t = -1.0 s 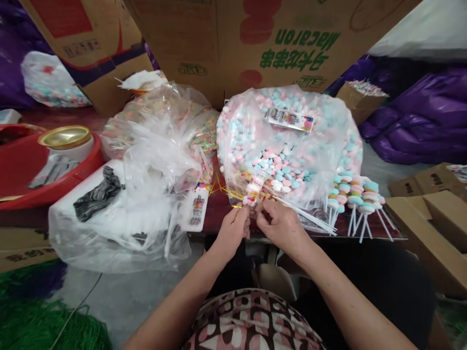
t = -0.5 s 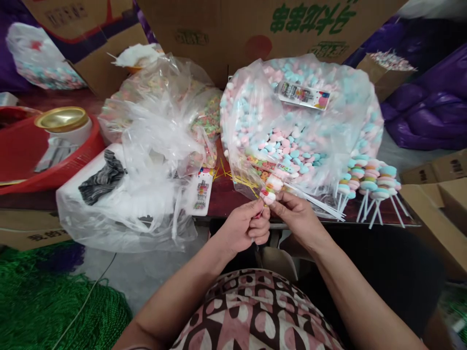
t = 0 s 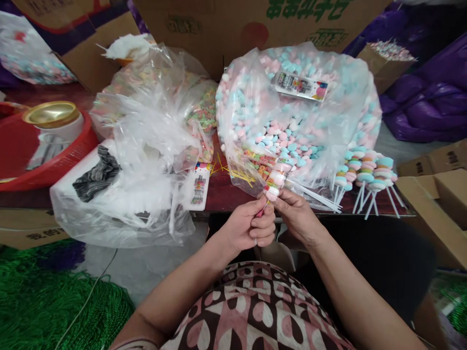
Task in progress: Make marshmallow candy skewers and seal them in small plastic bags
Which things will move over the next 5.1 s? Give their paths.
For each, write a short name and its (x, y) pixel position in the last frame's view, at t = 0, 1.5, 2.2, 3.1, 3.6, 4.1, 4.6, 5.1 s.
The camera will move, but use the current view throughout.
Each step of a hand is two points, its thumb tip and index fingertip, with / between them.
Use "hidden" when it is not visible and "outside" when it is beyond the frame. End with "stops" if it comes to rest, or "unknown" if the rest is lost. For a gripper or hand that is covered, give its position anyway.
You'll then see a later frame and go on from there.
wrapped marshmallow skewer: (275, 183) (288, 182) (275, 182) (375, 205) hidden hidden hidden hidden
gold twist tie: (267, 203) (296, 178) (282, 209) hidden hidden hidden hidden hidden
small printed plastic bag: (198, 188) (198, 188) (198, 188) (198, 188) (200, 176) (236, 194) (295, 225) (300, 218)
left hand: (269, 196)/(267, 215) (275, 188)/(289, 217) (269, 183)/(275, 200) (269, 199)/(268, 187) (205, 176)/(198, 175) unknown
right hand: (270, 198)/(264, 198) (300, 184)/(294, 188) (291, 201)/(285, 204) (360, 220)/(358, 218) (461, 295)/(456, 291) outside (319, 216)/(310, 217) (323, 220)/(321, 194)

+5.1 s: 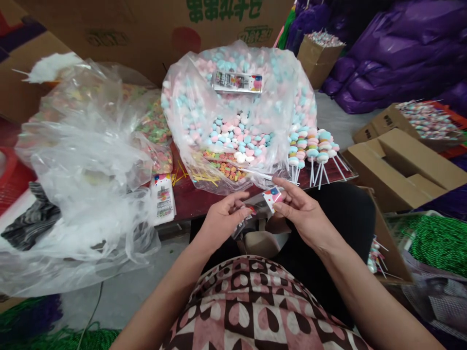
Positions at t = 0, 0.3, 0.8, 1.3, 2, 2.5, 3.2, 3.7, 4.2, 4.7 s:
small printed plastic bag: (257, 206) (262, 207) (260, 201) (248, 181) (220, 163) (223, 171) (246, 184) (246, 187) (243, 192) (233, 192)
pastel marshmallow skewer: hidden hidden hidden hidden (318, 128) (293, 153) (262, 145) (263, 153) (250, 171) (287, 190)
left hand: (249, 208)/(250, 197) (249, 202)/(246, 212) (244, 195)/(242, 210) (228, 186)/(230, 197) (208, 170)/(208, 185) (207, 173)/(206, 189) (227, 182)/(229, 193) (232, 186)/(236, 192) (236, 186)/(233, 197) (219, 187)/(218, 198)
right hand: (272, 203)/(270, 179) (274, 203)/(276, 213) (272, 193)/(275, 216) (287, 148)/(285, 152) (325, 129)/(315, 141) (331, 157)/(324, 160) (291, 164)/(285, 173) (284, 173)/(282, 180) (272, 192)/(270, 199) (309, 204)/(303, 210)

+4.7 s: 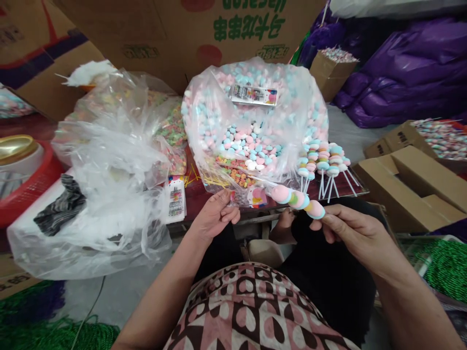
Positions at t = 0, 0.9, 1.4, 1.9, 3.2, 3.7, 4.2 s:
small printed plastic bag: (248, 197) (255, 204) (254, 207) (262, 207) (271, 216) (269, 218) (275, 221)
pastel marshmallow skewer: (298, 200) (292, 210) (286, 214) (301, 183) (284, 183) (282, 186) (299, 181)
left hand: (233, 192)/(231, 202) (242, 196)/(238, 205) (245, 199)/(240, 208) (246, 197)/(244, 206) (257, 207)/(255, 216) (255, 206)/(253, 215) (260, 210)/(258, 221)
right hand: (320, 216)/(313, 221) (319, 220)/(319, 222) (310, 224)/(308, 227) (310, 208)/(307, 212) (290, 212)/(291, 223) (282, 219)/(281, 221) (281, 218)/(279, 213)

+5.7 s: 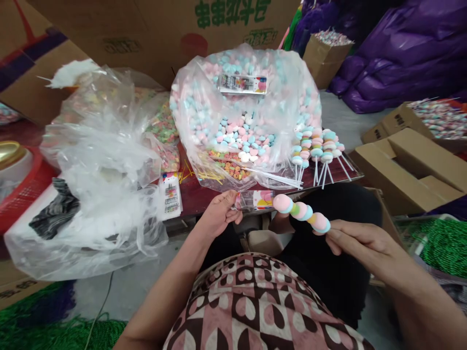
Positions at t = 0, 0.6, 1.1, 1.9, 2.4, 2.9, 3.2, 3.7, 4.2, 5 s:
small printed plastic bag: (253, 200) (262, 206) (262, 208) (259, 205) (259, 206) (260, 211) (264, 209) (263, 214) (234, 174) (231, 160)
pastel marshmallow skewer: (301, 212) (311, 212) (314, 210) (307, 217) (307, 215) (302, 216) (297, 215) (293, 219) (268, 201) (254, 186)
left hand: (237, 191)/(236, 206) (244, 196)/(244, 210) (245, 198)/(244, 210) (244, 195)/(240, 206) (244, 198)/(241, 205) (246, 201)/(243, 209) (252, 203)/(246, 208) (250, 201)/(245, 210) (225, 163)/(241, 157) (246, 164)/(253, 172)
right hand: (324, 231)/(336, 251) (335, 234)/(341, 255) (339, 234)/(347, 257) (333, 234)/(333, 245) (335, 235)/(326, 234) (334, 234)/(325, 231) (329, 225)/(322, 221) (322, 227)/(317, 233) (288, 216)/(284, 224) (269, 200)/(264, 212)

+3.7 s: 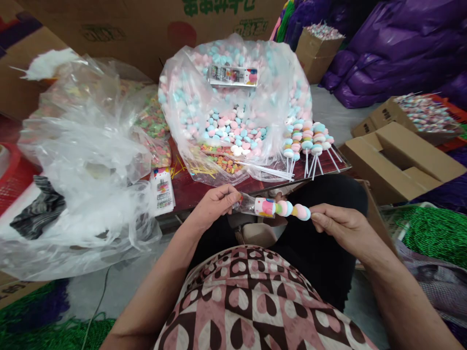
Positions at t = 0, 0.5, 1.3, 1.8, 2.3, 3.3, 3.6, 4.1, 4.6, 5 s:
small printed plastic bag: (255, 205) (223, 165) (222, 152) (234, 136) (227, 148) (222, 144) (224, 150) (222, 156) (218, 161) (221, 160)
pastel marshmallow skewer: (284, 209) (259, 192) (246, 178) (249, 168) (251, 169) (246, 173) (245, 172) (244, 174) stops
left hand: (242, 193)/(237, 202) (214, 154)/(230, 148) (236, 156)/(244, 164) (233, 143)/(237, 138) (234, 148)/(237, 150) (232, 146)/(238, 146) (233, 148)/(240, 152) (227, 146)/(236, 147) (220, 148)/(231, 155) (224, 148)/(233, 157)
right hand: (310, 215)/(307, 222) (279, 206)/(275, 214) (261, 191)/(256, 204) (260, 185)/(256, 193) (267, 182)/(266, 194) (264, 188)/(261, 201) (262, 187)/(259, 199) (262, 191)/(258, 200) (262, 194)/(259, 203) (257, 193)/(256, 201)

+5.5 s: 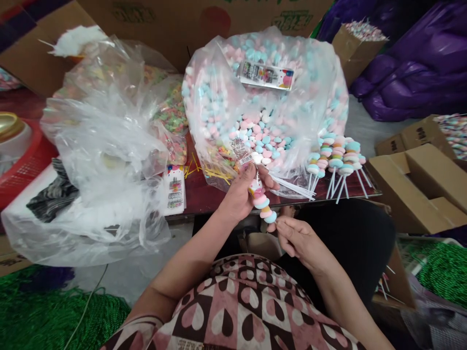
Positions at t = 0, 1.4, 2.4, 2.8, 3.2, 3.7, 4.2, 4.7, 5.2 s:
small printed plastic bag: (247, 168) (251, 168) (254, 170) (249, 170) (251, 172) (243, 170) (269, 185) (277, 190) (275, 197)
pastel marshmallow skewer: (261, 202) (269, 195) (268, 193) (268, 192) (265, 195) (301, 174) (301, 166) (312, 165) (289, 168)
left hand: (255, 160)/(265, 173) (256, 167)/(267, 171) (260, 169)/(267, 167) (245, 165)/(254, 165) (257, 168)/(260, 170) (247, 165)/(246, 163) (267, 176)/(265, 174) (264, 176)/(261, 173) (268, 179)/(265, 184)
right hand: (277, 220)/(267, 229) (284, 213)/(279, 224) (282, 210)/(275, 217) (285, 208)/(278, 214) (276, 214)/(270, 217) (289, 205)/(290, 198) (291, 193)/(294, 203) (295, 192)/(297, 198) (280, 198)/(281, 196)

